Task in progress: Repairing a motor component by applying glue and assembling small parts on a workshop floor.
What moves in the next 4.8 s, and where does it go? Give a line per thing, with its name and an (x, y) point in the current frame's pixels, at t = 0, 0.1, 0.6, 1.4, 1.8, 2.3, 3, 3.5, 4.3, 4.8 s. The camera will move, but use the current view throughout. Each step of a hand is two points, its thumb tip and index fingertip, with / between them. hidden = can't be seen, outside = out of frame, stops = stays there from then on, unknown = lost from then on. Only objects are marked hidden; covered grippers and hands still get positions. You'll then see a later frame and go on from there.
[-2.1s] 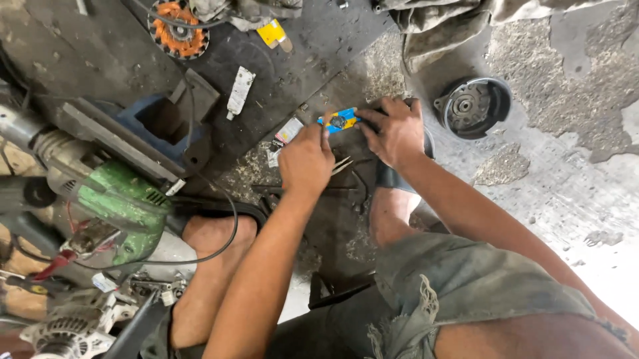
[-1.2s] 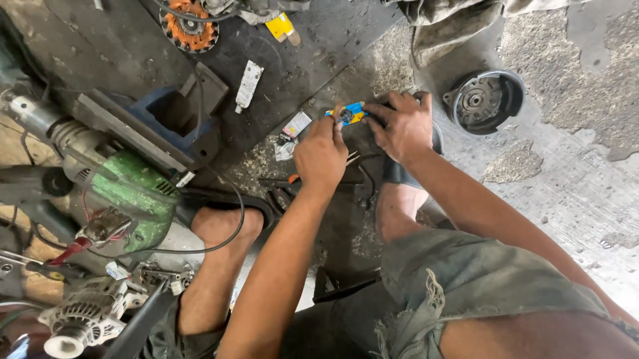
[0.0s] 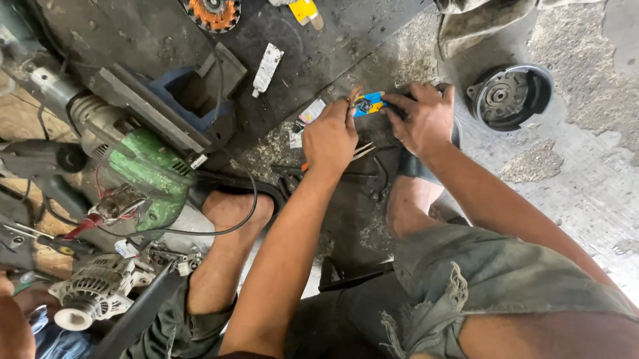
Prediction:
black round motor cover: (512, 97) (512, 97) (512, 97) (512, 97) (512, 97) (512, 97) (512, 97) (512, 97) (495, 94) (489, 93)
small rusty scissors: (353, 99) (351, 97) (368, 146) (302, 123) (289, 105) (309, 108) stops
left hand: (350, 114)/(346, 110) (349, 116)/(345, 114) (350, 131)/(351, 122) (297, 140)/(297, 150) (303, 136)/(285, 116) (354, 122)/(358, 90) (352, 120)/(361, 98) (332, 101)/(349, 105) (221, 149)/(282, 140) (299, 126)/(350, 112)
right hand: (384, 108)/(384, 100) (384, 106)/(384, 99) (385, 107)/(385, 99) (400, 105)/(396, 96) (425, 121)/(441, 98) (392, 109)/(393, 95) (389, 102)/(391, 96) (392, 101)/(392, 94) (530, 107)/(547, 84) (495, 121)/(526, 59)

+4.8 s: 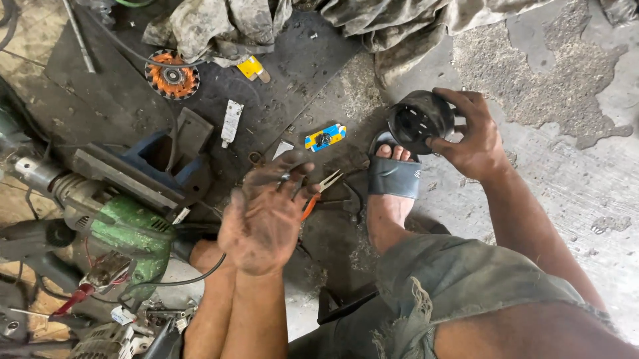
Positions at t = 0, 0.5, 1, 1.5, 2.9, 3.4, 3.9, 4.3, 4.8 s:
black round motor cover: (421, 122) (415, 116) (393, 137) outside hidden hidden hidden hidden hidden
left hand: (238, 193)/(278, 174) (273, 180)/(310, 163) (213, 233)/(261, 205) outside outside outside/(90, 357) outside outside outside
right hand: (428, 146)/(439, 92) (426, 114)/(427, 83) (419, 147)/(406, 90) outside/(155, 132) unknown

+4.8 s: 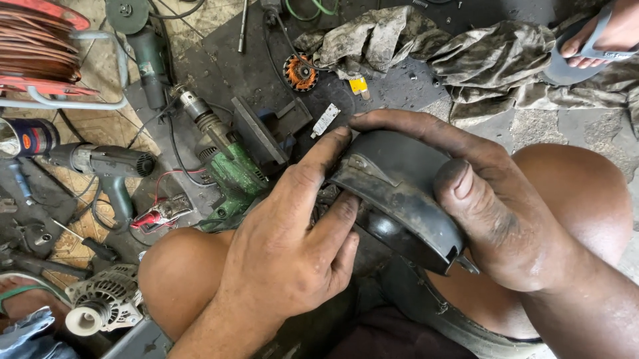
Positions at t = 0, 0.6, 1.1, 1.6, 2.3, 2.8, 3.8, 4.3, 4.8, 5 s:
black round motor cover: (399, 197) (393, 197) (399, 202) (416, 219) (408, 224) (478, 172) (531, 130) (539, 129) (585, 117) (593, 100)
left hand: (349, 225)/(350, 201) (357, 206)/(354, 183) (346, 214)/(340, 196) (317, 261)/(353, 237) (350, 239)/(348, 231) (327, 249)/(363, 217) (382, 172)/(395, 149) (379, 174)/(391, 162) (371, 163)/(399, 155) (387, 207)/(421, 172)
right hand: (454, 178)/(367, 125) (436, 194)/(363, 127) (459, 185)/(367, 134) (530, 206)/(380, 148) (501, 220)/(376, 150) (624, 141)/(457, 69) (595, 101)/(535, 88) (611, 96)/(546, 86) outside/(594, 56) outside

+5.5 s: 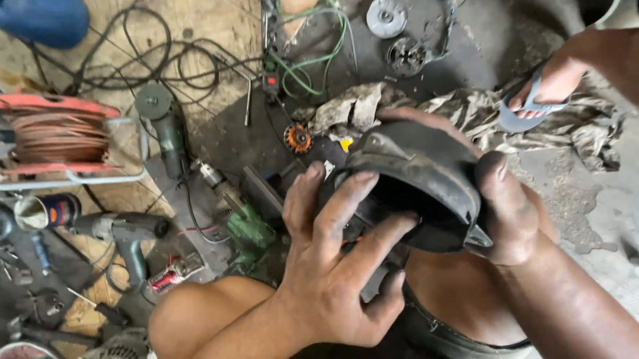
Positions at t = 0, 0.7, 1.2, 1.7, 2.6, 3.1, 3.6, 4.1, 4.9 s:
black round motor cover: (417, 186) (414, 182) (411, 183) (399, 191) (392, 193) (389, 195) (391, 198) stops
left hand: (402, 271)/(412, 219) (406, 278)/(415, 218) (398, 263)/(409, 222) (393, 216)/(389, 183) (394, 235)/(401, 222) (393, 229)/(400, 212) (395, 235)/(401, 227) (420, 281)/(404, 226) (402, 272)/(388, 221)
right hand: (500, 166)/(389, 113) (480, 160)/(401, 107) (469, 153)/(402, 112) (439, 164)/(386, 130) (423, 167)/(372, 135) (417, 174)/(376, 135) (425, 173)/(379, 137) (422, 174)/(378, 140) (404, 178)/(376, 141)

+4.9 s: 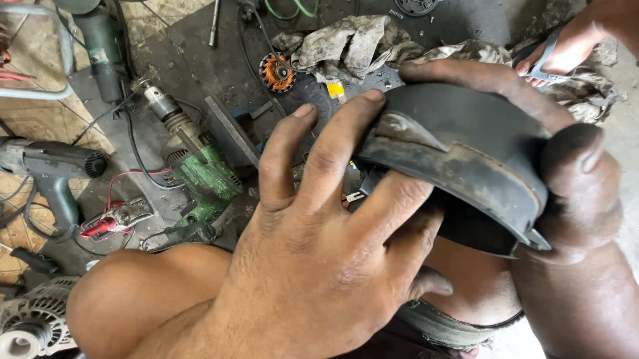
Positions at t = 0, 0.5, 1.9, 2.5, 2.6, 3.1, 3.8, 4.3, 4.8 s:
black round motor cover: (455, 167) (456, 170) outside (478, 193) (469, 190) (452, 190) (463, 181) (486, 167) (460, 191)
left hand: (438, 261)/(435, 194) (481, 299)/(443, 203) (287, 305)/(245, 264) (405, 251)/(434, 209) (405, 245)/(431, 202) (400, 235)/(421, 204) (383, 253)/(409, 215) (344, 277)/(391, 214) (383, 263)/(416, 220)

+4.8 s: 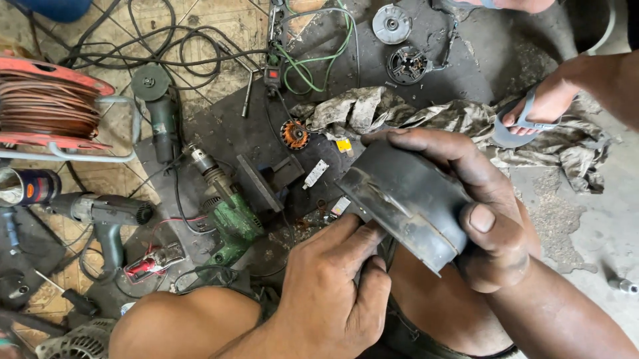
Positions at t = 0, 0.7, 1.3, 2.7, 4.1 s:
black round motor cover: (405, 204) (418, 198) (562, 178) (510, 198) (433, 231)
left hand: (373, 267)/(397, 235) (326, 246)/(377, 232) (347, 220)/(356, 210) (361, 219)/(375, 211) (351, 265)/(379, 218)
right hand: (476, 220)/(399, 143) (498, 213)/(422, 128) (571, 136)/(535, 123) (560, 189)/(519, 160) (522, 220)/(407, 139)

